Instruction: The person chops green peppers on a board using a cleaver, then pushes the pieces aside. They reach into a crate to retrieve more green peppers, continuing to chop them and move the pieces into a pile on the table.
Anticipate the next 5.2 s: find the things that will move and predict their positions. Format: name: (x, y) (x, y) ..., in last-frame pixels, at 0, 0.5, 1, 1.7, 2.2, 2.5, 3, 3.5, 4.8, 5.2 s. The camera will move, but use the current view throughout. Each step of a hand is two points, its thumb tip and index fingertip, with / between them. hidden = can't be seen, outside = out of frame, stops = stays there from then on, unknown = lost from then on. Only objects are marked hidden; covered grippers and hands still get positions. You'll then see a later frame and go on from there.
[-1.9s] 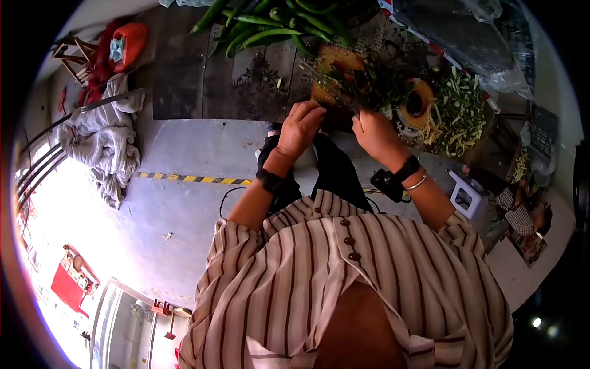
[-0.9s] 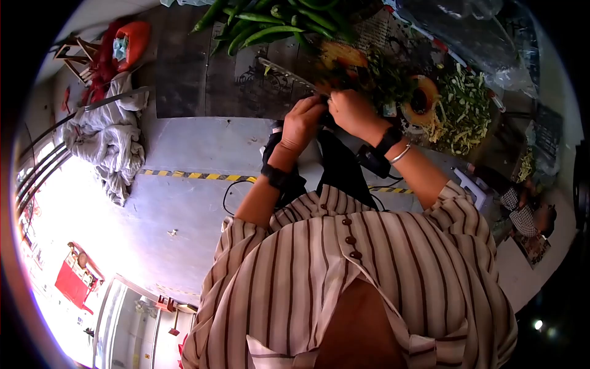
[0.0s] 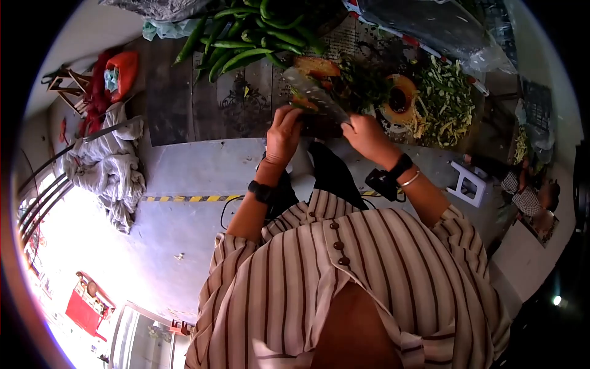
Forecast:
steel cleaver with wooden handle: (316, 96) (405, 117) (397, 111) (377, 108) (385, 107) (384, 102) (394, 108) (397, 99) (336, 96) (328, 96)
left hand: (297, 123)/(300, 111) (310, 108)/(304, 75) (338, 101)/(334, 65) (358, 99)/(355, 66) (355, 93)/(367, 63) (366, 57)/(372, 46) (371, 60)/(368, 55) (331, 88)/(329, 81) (319, 110)/(322, 105) (326, 110)/(323, 106)
right hand: (342, 126)/(348, 128) (399, 139)/(399, 147) (391, 135)/(391, 146) (370, 129)/(378, 139) (380, 128)/(386, 141) (383, 129)/(384, 140) (392, 136)/(392, 141) (393, 128)/(393, 137) (342, 131)/(346, 134) (339, 130)/(344, 132)

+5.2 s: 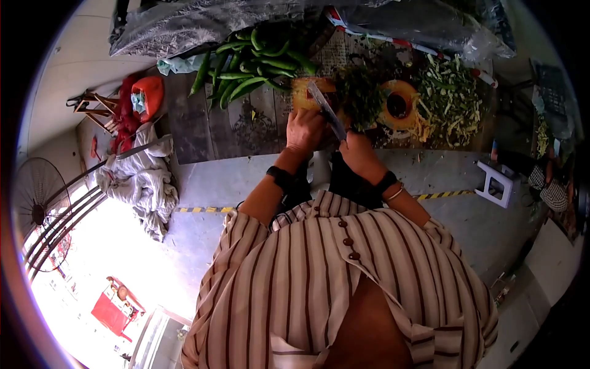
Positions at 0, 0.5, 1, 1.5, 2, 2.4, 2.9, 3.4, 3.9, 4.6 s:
steel cleaver with wooden handle: (327, 111) (320, 101) (321, 87) (331, 119) (363, 107) (394, 111) (406, 114) (403, 108) (399, 101) (410, 108)
left hand: (326, 124)/(322, 121) (326, 125)/(324, 121) (325, 123)/(324, 121) (282, 127)/(282, 121) (218, 94)/(216, 100) (161, 10)/outside outside outside outside outside
right hand: (341, 141)/(346, 143) (335, 135)/(339, 134) (333, 119)/(339, 120) (344, 144)/(352, 151) (371, 135)/(377, 145) (399, 142)/(402, 147) (401, 148)/(402, 160) (397, 142)/(395, 150) (399, 132)/(401, 146) (409, 141)/(406, 147)

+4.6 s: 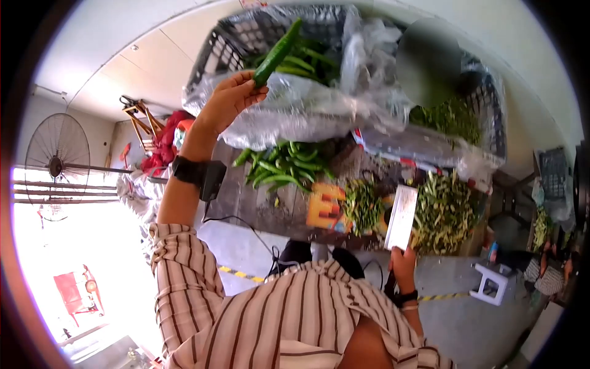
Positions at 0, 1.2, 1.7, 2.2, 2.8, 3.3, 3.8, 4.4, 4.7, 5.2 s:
steel cleaver with wooden handle: (401, 220) (392, 224) (380, 215) (386, 218) (463, 204) (509, 183) (436, 235) (416, 249) (413, 249) (395, 240)
whole green pepper: (277, 53) (344, 196) (354, 194) (371, 194) (455, 173) (436, 116) (354, 187) (374, 157) (372, 172) (360, 212)
heap of sliced green peppers: (362, 206) (362, 206) (366, 202) (376, 201) (458, 190) hidden hidden hidden hidden hidden
small handful of pepper slices: hidden hidden hidden hidden (373, 190) (373, 190) (373, 190) (373, 190) (372, 191) (363, 230)
left hand: (250, 80)/(260, 76) (342, 217)/(337, 202) (353, 214)/(349, 201) (367, 219)/(363, 202) (447, 202)/(443, 177) (430, 149)/(422, 119) (338, 202)/(341, 190) (358, 160)/(362, 154) (353, 169)/(363, 165) (342, 210)/(351, 205)
right hand: (395, 247)/(391, 252) (385, 241)/(383, 254) (374, 233)/(376, 243) (381, 235)/(380, 243) (450, 229)/(450, 240) (496, 199)/(495, 202) (426, 252)/(424, 257) (405, 265)/(403, 271) (401, 265)/(399, 271) (388, 257)/(388, 265)

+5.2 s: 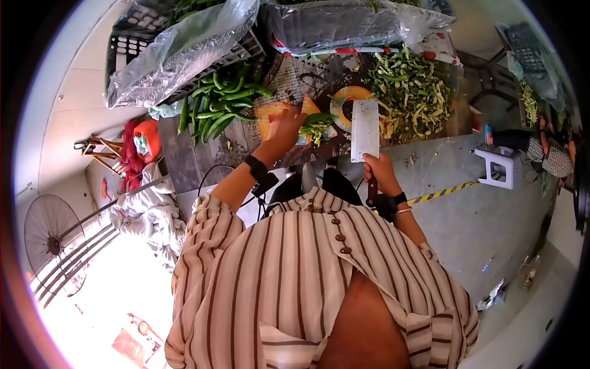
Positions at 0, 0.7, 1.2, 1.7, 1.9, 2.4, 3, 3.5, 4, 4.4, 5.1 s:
steel cleaver with wooden handle: (365, 133) (329, 136) (354, 119) (432, 25) (415, 74) (367, 96) (401, 135) (390, 135) (389, 129) (366, 118) (399, 134)
whole green pepper: (316, 119) (306, 123) (341, 95) (214, 124) (166, 144) (256, 143) (303, 99) (305, 98) (267, 128) (216, 164) (323, 134)
small handful of pepper slices: (316, 131) (315, 129) (352, 103) hidden hidden hidden hidden hidden hidden hidden hidden
left hand: (295, 124)/(303, 115) (304, 143)/(298, 124) (338, 121)/(331, 99) (205, 17)/(196, 3) (152, 150)/(145, 140) (259, 167)/(254, 153) (304, 125)/(298, 114) (302, 118)/(300, 97) (270, 150)/(259, 130) (225, 178)/(210, 167) (321, 153)/(316, 128)
right hand: (365, 154)/(368, 164) (331, 155)/(338, 167) (354, 137)/(359, 151) (430, 50)/(436, 59) (411, 99)/(415, 109) (370, 124)/(376, 134) (394, 158)/(395, 165) (387, 160)/(389, 167) (387, 152)/(388, 157) (369, 142)/(373, 149) (396, 157)/(395, 168)

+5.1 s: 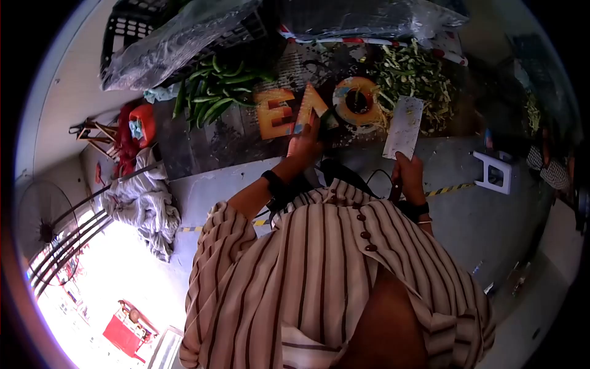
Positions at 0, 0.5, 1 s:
steel cleaver with wooden handle: (403, 129) (427, 141) (424, 136)
whole green pepper: (324, 125) (342, 85) (331, 68)
left hand: (321, 144)/(317, 117) (345, 104)/(339, 83) (359, 106)/(354, 95)
right hand: (398, 153)/(397, 164) (417, 161)/(415, 166) (416, 155)/(414, 166)

